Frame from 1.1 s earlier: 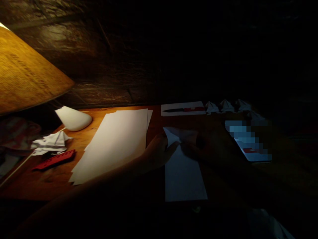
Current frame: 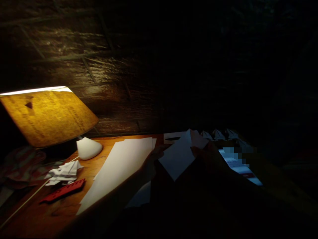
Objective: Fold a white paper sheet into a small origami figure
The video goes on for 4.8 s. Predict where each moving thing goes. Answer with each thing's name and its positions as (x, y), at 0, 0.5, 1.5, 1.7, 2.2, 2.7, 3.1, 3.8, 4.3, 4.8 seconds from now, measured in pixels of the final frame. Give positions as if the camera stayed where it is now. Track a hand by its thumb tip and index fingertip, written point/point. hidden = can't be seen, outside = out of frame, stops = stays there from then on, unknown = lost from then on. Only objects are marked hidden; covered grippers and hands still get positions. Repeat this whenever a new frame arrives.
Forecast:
creased white paper strip: (182, 153) (178, 154) (183, 167) (188, 172) (183, 173) (188, 174) (188, 172) (187, 174) (193, 175) (196, 177)
left hand: (167, 153)/(169, 148) (166, 156)/(165, 150) (174, 146)/(172, 147) (180, 150)/(177, 147) (176, 147)/(177, 148) (176, 148)/(178, 148) (176, 147)/(178, 148) (178, 150)/(178, 146) (176, 151)/(174, 144) (185, 174)/(186, 159)
right hand: (193, 147)/(195, 139) (207, 131)/(194, 136) (190, 158)/(186, 155) (190, 146)/(192, 154) (189, 152)/(192, 156) (190, 150)/(193, 153) (189, 150)/(190, 151) (184, 162)/(182, 155) (189, 159)/(182, 149) (191, 160)/(185, 154)

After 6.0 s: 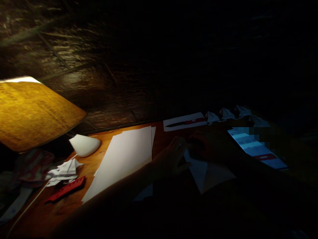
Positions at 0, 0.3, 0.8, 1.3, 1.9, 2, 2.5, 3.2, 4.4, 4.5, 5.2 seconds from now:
left hand: (191, 166)/(190, 151) (191, 166)/(191, 151) (190, 165)/(182, 146) (190, 165)/(182, 145) (190, 165)/(180, 144) (190, 165)/(179, 142) (190, 165)/(181, 142) (191, 165)/(184, 142) (188, 159)/(185, 147) (186, 155)/(184, 147) (185, 156)/(185, 148)
right hand: (195, 150)/(189, 141) (195, 151)/(189, 141) (191, 152)/(188, 143) (192, 152)/(188, 143) (191, 152)/(188, 143) (191, 151)/(188, 143) (192, 152)/(189, 144) (193, 151)/(190, 146) (194, 151)/(188, 144) (194, 152)/(187, 144) (202, 145)/(196, 149)

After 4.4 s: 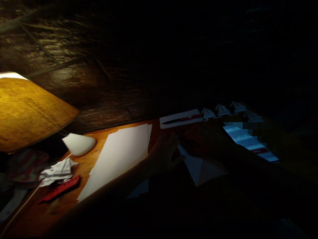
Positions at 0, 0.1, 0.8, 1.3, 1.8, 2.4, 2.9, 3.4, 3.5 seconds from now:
left hand: (184, 155)/(181, 143) (181, 151)/(180, 144) (181, 152)/(181, 144) (183, 152)/(183, 143) (183, 152)/(185, 142) (183, 152)/(185, 148) (182, 152)/(185, 146) (182, 152)/(181, 150) (182, 152)/(180, 152)
right hand: (190, 147)/(184, 141) (189, 148)/(183, 141) (198, 141)/(191, 145) (203, 140)/(196, 147) (200, 141)/(190, 144) (202, 141)/(195, 145) unknown

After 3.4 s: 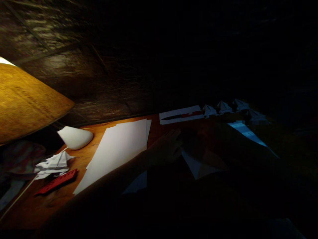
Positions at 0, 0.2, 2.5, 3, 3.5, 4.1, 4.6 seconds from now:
left hand: (181, 149)/(181, 146) (181, 149)/(179, 148) (177, 149)/(177, 136) (177, 149)/(173, 135) (181, 152)/(184, 138) stops

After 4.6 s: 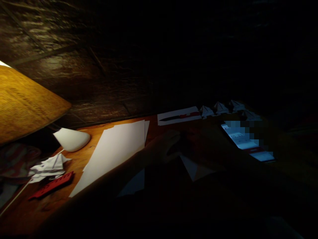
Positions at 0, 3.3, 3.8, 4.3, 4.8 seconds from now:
left hand: (180, 152)/(183, 138) (177, 145)/(175, 135) (173, 147)/(178, 138) (174, 147)/(181, 140) (174, 147)/(181, 140)

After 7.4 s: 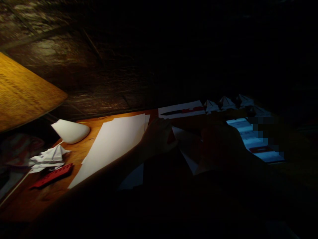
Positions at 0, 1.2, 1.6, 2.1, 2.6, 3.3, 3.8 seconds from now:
creased white paper strip: (192, 153) (192, 153) (185, 145) (186, 148) (184, 151) (185, 160) (189, 159)
left hand: (176, 140)/(172, 129) (173, 129)/(172, 121) (171, 124)/(170, 116) (178, 136)/(181, 121) (176, 138)/(179, 122) (181, 142)/(181, 137) (180, 142)/(185, 137)
right hand: (192, 136)/(198, 131) (188, 133)/(190, 135) (197, 122)/(196, 127) (195, 124)/(190, 116) (192, 124)/(192, 121) (194, 130)/(192, 126) (201, 132)/(192, 128)

